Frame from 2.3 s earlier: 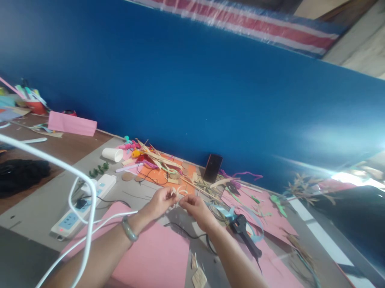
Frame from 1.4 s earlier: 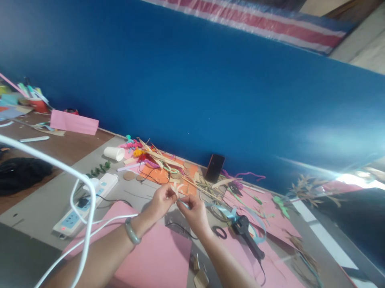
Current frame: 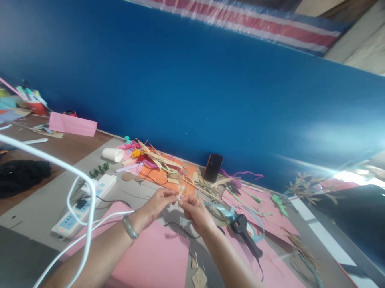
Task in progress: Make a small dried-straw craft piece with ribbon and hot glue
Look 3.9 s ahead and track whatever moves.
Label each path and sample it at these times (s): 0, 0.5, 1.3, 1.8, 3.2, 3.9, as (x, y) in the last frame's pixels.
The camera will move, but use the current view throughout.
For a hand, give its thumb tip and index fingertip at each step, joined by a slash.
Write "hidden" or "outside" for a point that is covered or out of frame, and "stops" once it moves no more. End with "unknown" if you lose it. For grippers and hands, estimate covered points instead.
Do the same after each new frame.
small dried-straw flower: (181, 193) (181, 193) (173, 186) (175, 186) (178, 188) (177, 189)
left hand: (181, 196)/(178, 202) (180, 197)/(177, 200) (177, 194)/(173, 196) (178, 194)/(174, 194) (179, 192)/(178, 197) (180, 196)/(176, 200)

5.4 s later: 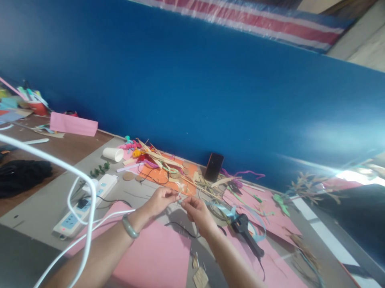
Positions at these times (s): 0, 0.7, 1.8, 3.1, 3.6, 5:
small dried-straw flower: (181, 194) (177, 189) (175, 187) (178, 189) (179, 190) (174, 187)
right hand: (181, 201)/(184, 205) (180, 200)/(182, 205) (180, 199)/(178, 203) (180, 199)/(179, 204) (181, 200)/(182, 205) (218, 213)/(216, 211)

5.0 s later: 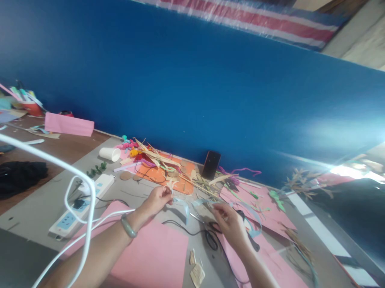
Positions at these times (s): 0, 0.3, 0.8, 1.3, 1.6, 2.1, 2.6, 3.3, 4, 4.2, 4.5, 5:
black hot glue gun: (242, 221) (242, 221) (240, 226) (246, 225) (208, 222) (189, 214) (189, 212) (189, 213) (190, 214) (190, 215) (190, 215) (193, 219)
light blue ribbon: (185, 206) (185, 206) (184, 205) (185, 207) (185, 208) (177, 203) stops
right hand: (214, 210)/(213, 208) (244, 222)/(247, 223) (241, 230)/(244, 220) (244, 232)/(246, 226) (206, 228)/(208, 237) (192, 219)/(195, 227) (191, 219)/(193, 223) (191, 218)/(194, 224) (192, 220)/(193, 223) (191, 221)/(193, 225) (192, 221)/(193, 225) (193, 223)/(196, 230)

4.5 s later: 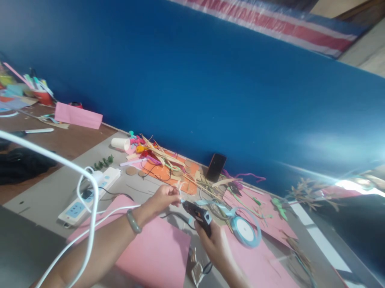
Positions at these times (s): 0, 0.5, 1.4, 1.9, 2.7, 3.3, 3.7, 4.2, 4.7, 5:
black hot glue gun: (199, 215) (201, 220) (238, 223) (242, 227) stops
light blue ribbon: (182, 203) (184, 203) (192, 205) (195, 211) (191, 209) (188, 206) stops
right hand: (197, 221)/(198, 225) (198, 224)/(200, 230) (239, 231)/(243, 225) (199, 220)/(197, 210) (184, 215)/(188, 192) (186, 205)/(183, 207) (187, 205)/(187, 210) stops

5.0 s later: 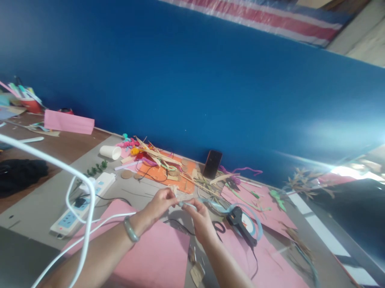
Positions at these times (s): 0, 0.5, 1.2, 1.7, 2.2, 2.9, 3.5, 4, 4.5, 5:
small dried-straw flower: (175, 192) (175, 192) (175, 192) (175, 190) (176, 191) (180, 191) (183, 192) (184, 194) (188, 196) (192, 200)
light blue ribbon: (183, 205) (188, 204) (188, 203) (190, 203) (191, 202) (190, 202) (190, 206) (184, 206) (186, 206) (188, 210)
left hand: (181, 198)/(175, 200) (181, 197)/(174, 200) (179, 197)/(174, 200) (180, 200)/(177, 200) (184, 202)/(180, 204) (185, 201)/(181, 203) (184, 203)/(179, 205) (185, 206)/(179, 206) (188, 207)/(183, 209) (188, 210)/(185, 214)
right hand: (184, 204)/(186, 207) (178, 204)/(187, 197) (179, 203)/(187, 196) (182, 202)/(191, 196) (185, 202)/(193, 197) (186, 202)/(191, 200) (186, 207)/(188, 198) (186, 203)/(187, 207) (185, 206)/(187, 205) (190, 208)/(191, 216)

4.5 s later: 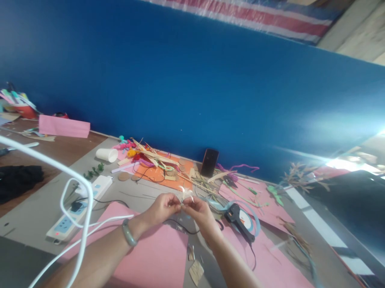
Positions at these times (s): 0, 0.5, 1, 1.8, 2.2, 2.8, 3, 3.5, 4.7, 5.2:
small dried-straw flower: (185, 195) (188, 199) (183, 195) (184, 194) (187, 194) (179, 190) (172, 182) (170, 182) stops
black-handled scissors: (218, 225) (218, 225) (218, 225) (218, 225) (218, 225) (218, 225) (218, 225) (216, 234) (230, 232) (206, 241)
light blue ribbon: (182, 206) (185, 209) (183, 208) (181, 206) (183, 208) (189, 203) (180, 196) (179, 197) (178, 195) (182, 196)
left hand: (184, 207)/(180, 209) (184, 210)/(182, 213) (184, 208)/(179, 208) (184, 210)/(180, 211) (183, 204)/(182, 207) (181, 199)/(177, 203) (177, 194)/(174, 196) (175, 195)/(170, 193) (176, 194)/(172, 195) (176, 195)/(174, 198)
right hand: (182, 205)/(183, 204) (187, 207)/(188, 215) (187, 202)/(189, 212) (181, 200)/(185, 205) (184, 200)/(188, 205) (207, 198)/(203, 201) (214, 218)/(212, 224) (216, 239)/(213, 227) (227, 236)/(227, 235) (201, 248)/(205, 244)

